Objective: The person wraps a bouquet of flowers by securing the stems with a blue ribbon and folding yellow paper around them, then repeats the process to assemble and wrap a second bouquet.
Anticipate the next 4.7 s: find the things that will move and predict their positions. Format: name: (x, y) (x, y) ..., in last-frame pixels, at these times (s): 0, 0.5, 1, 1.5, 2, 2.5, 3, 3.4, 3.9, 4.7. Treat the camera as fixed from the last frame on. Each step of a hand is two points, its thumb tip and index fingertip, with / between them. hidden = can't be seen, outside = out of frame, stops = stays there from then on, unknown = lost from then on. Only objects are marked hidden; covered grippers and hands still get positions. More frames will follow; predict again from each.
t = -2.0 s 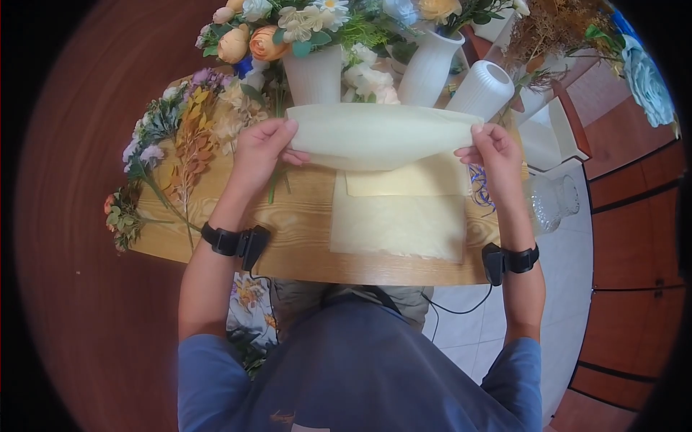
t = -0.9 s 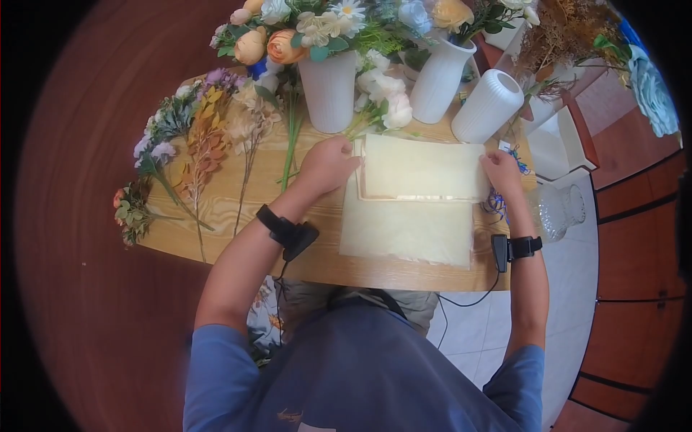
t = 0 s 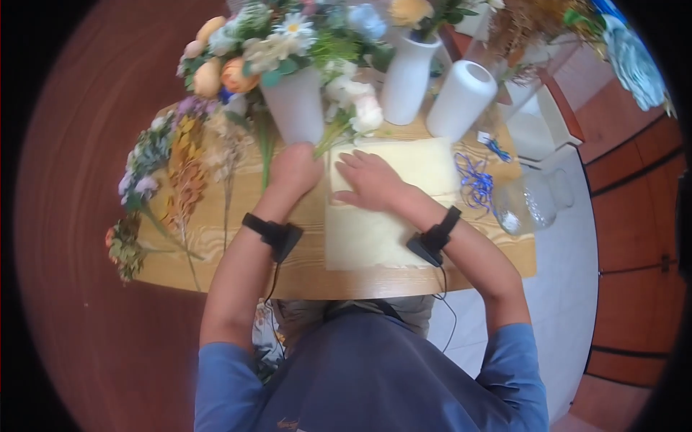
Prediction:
mixed flower bouquet: (279, 49) (279, 49) (282, 43) (280, 39) outside outside (127, 19) (138, 29) (193, 28) (238, 4)
pale yellow wrapping paper: hidden hidden hidden hidden hidden (251, 31) (194, 46) (210, 80) (262, 103) (293, 91)
blue ribbon: hidden hidden hidden hidden hidden (236, 6) (171, 27) (184, 61) (244, 92) (281, 76)
left hand: (319, 159)/(309, 158) (289, 139)/(282, 138) (288, 78)/(275, 61) (283, 70)/(272, 53) (263, 20)/(251, 3) outside (124, 21)/(126, 9) (127, 58)/(141, 43) (192, 64)/(195, 58) (260, 89)/(264, 93)
right hand: (341, 193)/(344, 163) (352, 161)/(354, 149) (298, 83)/(300, 72) (293, 73)/(293, 52) (278, 35)/(274, 25) outside (290, 107)/(289, 71) (288, 102)/(287, 68) (262, 117)/(265, 106) (290, 96)/(287, 111)

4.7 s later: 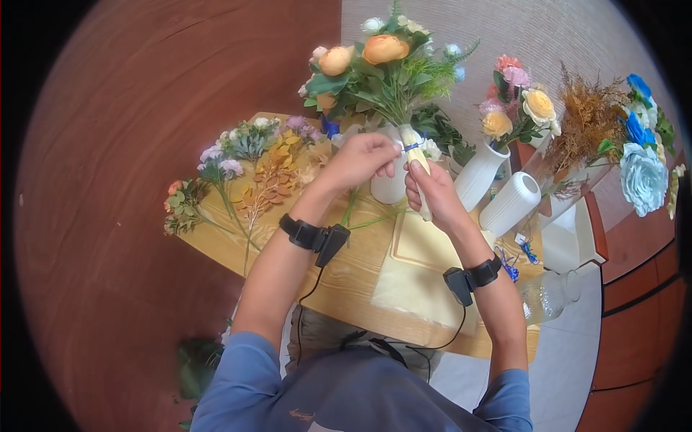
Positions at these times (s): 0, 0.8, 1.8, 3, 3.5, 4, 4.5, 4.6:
mixed flower bouquet: (387, 70) (383, 68) (347, 90) (371, 94) (323, 92) (317, 101) (324, 95) (344, 101)
pale yellow wrapping paper: (416, 160) (419, 162) (413, 184) (411, 210) (382, 193) (382, 188) stops
blue ribbon: (412, 146) (416, 148) (407, 174) (402, 180) (496, 151) (525, 251) hidden hidden
left hand: (394, 147)/(395, 151) (385, 140)/(389, 149) (403, 153)/(405, 160) (405, 166)/(407, 174) (373, 154)/(381, 159) (366, 147)/(376, 154) (366, 149)/(372, 154) (371, 149)/(382, 155)
right hand: (415, 162)/(406, 171) (413, 168)/(413, 165) (407, 182)/(409, 174) (419, 174)/(415, 162) (492, 159)/(486, 161) (523, 239)/(525, 244) (521, 243)/(520, 237) (508, 229)/(513, 229)

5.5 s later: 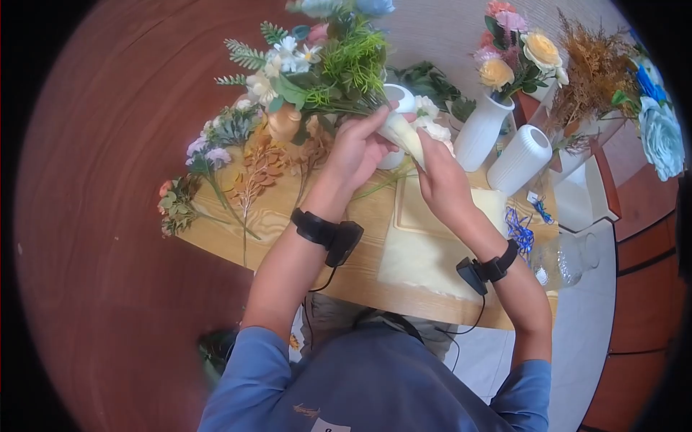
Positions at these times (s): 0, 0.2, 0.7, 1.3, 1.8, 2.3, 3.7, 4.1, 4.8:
mixed flower bouquet: (319, 63) (322, 66) (309, 66) (292, 66) (288, 69) (290, 73) (245, 53) (284, 54) (284, 64)
pale yellow wrapping paper: (404, 137) (405, 140) (419, 155) (419, 149) (408, 159) (436, 145) (452, 124) (396, 78) (404, 90)
left hand: (381, 106)/(401, 108) (384, 112)/(399, 113) (378, 114)/(390, 111) (359, 104)/(371, 104) (357, 104)/(368, 103) (349, 117)/(360, 116) (296, 90)/(299, 95) (364, 84)/(354, 77) (341, 116)/(335, 115)
right hand: (425, 167)/(421, 128) (420, 168)/(419, 133) (436, 145)/(418, 154) (443, 153)/(436, 146) (437, 168)/(453, 134) (481, 139)/(476, 142) (505, 128)/(499, 126) (437, 75)/(437, 68) (472, 72)/(462, 72)

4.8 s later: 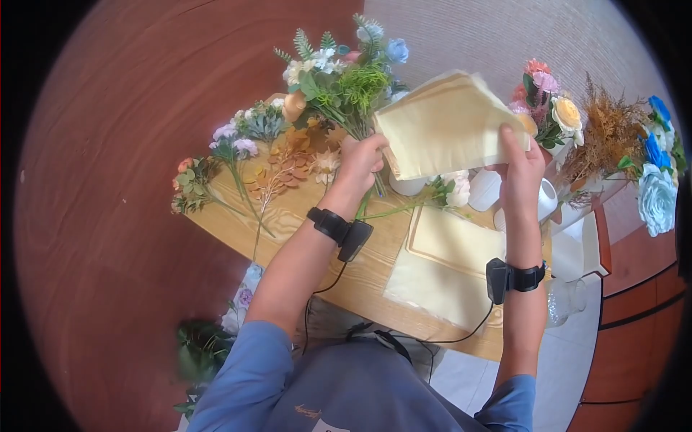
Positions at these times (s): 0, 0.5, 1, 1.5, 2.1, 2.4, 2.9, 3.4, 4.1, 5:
mixed flower bouquet: (344, 78) (334, 77) (325, 79) (331, 84) (318, 83) (304, 84) (293, 88) (311, 92) (323, 97) (312, 90)
pale yellow wrapping paper: (449, 130) (441, 154) (438, 165) (444, 166) (425, 146) (421, 140) (418, 155) (428, 161) (432, 179) (473, 240)
blue ribbon: hidden (364, 196) (353, 187) (344, 179) (335, 169) (338, 161) (334, 157) (343, 164) (346, 171) (342, 170)
left hand: (385, 139)/(380, 137) (366, 142)/(360, 141) (356, 134)/(357, 141) (361, 142)/(356, 146) (349, 136)/(349, 136) (345, 128)/(353, 128) (345, 125)/(354, 125) (359, 141)/(364, 127) (366, 152)/(367, 136) (360, 149)/(364, 135)
right hand: (509, 128)/(500, 126) (499, 174)/(498, 168) (499, 174)/(494, 179) (510, 160)/(497, 168) (498, 154)/(494, 161) (495, 152)/(486, 154) (501, 172)/(489, 168) (495, 179)/(522, 146) (492, 187)/(488, 174) (509, 239)/(505, 233)

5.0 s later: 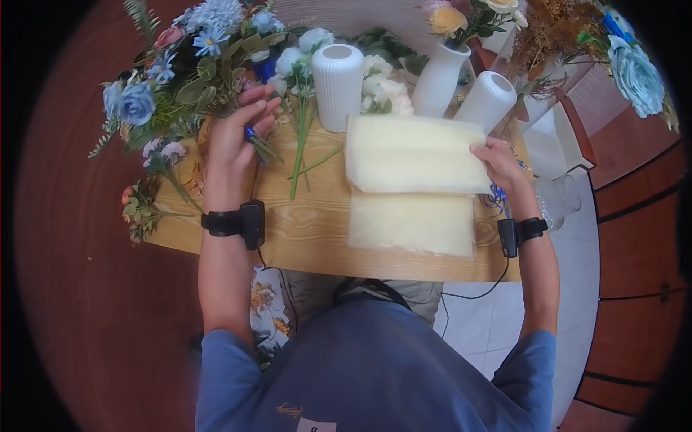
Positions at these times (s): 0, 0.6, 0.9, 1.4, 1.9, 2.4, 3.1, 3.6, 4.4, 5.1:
mixed flower bouquet: (189, 70) (189, 80) (214, 70) (203, 79) (213, 65) (218, 65) (219, 74) (228, 75) (238, 73) (234, 73)
pale yellow wrapping paper: (416, 156) (369, 182) stops
blue ribbon: (250, 133) (256, 131) (287, 121) (288, 122) (292, 121) (299, 115) (301, 119) (308, 120) (310, 131) (307, 134)
left hand: (259, 103)/(262, 88) (261, 103)/(264, 91) (288, 90)/(295, 81) (278, 85)/(303, 84) (288, 83)/(309, 77) (285, 92)/(280, 110) (288, 98)/(291, 105) (297, 98)/(292, 116) (300, 107)/(292, 124) (295, 111)/(283, 128)
right hand: (471, 145)/(465, 140) (468, 140)/(475, 131) (364, 117)/(364, 119) (298, 123)/(291, 145) (298, 128)/(302, 147) (307, 122)/(309, 141) (307, 131)/(313, 148) (313, 129)/(317, 117) (323, 135)/(324, 128) (323, 131)/(324, 127)

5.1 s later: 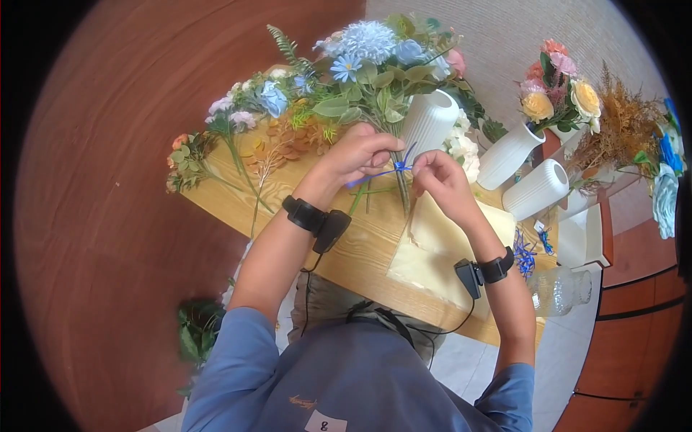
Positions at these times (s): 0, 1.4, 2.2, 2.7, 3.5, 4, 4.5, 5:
mixed flower bouquet: (357, 81) (315, 68) (306, 66) (311, 70) (353, 79) (329, 70) (297, 63) (257, 78)
blue ribbon: (400, 166) (395, 134) (396, 138) (393, 146) (416, 145) (429, 150) (510, 163) (554, 223)
left hand: (398, 142)/(383, 153) (384, 106)/(390, 110) (376, 100)/(381, 103) (384, 103)/(383, 116) (411, 128)/(409, 140) (395, 103)/(400, 109) (360, 82)/(370, 82) (308, 45)/(306, 59)
right hand: (416, 171)/(417, 167) (394, 198)/(383, 207) (415, 191)/(422, 200) (410, 201)/(409, 201) (428, 146)/(433, 145) (446, 168)/(454, 174) (502, 156)/(508, 169) (541, 214)/(545, 216)

